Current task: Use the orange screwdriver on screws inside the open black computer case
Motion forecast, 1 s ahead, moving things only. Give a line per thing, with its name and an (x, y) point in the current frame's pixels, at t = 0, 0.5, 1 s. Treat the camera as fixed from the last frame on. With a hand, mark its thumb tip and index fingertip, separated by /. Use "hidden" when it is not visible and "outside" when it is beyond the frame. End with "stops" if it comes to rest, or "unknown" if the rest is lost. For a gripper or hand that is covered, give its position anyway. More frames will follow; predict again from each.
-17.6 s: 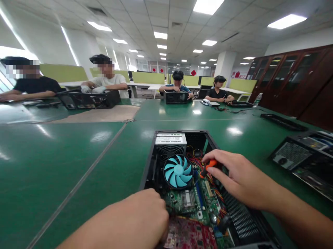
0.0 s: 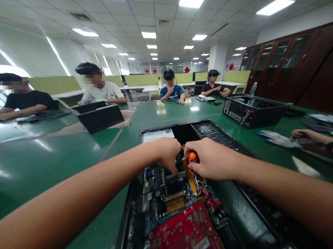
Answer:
orange-handled screwdriver: (193, 159) (188, 165) (187, 167)
right hand: (194, 165)/(188, 162) (189, 173)/(183, 169) (187, 172)/(182, 169)

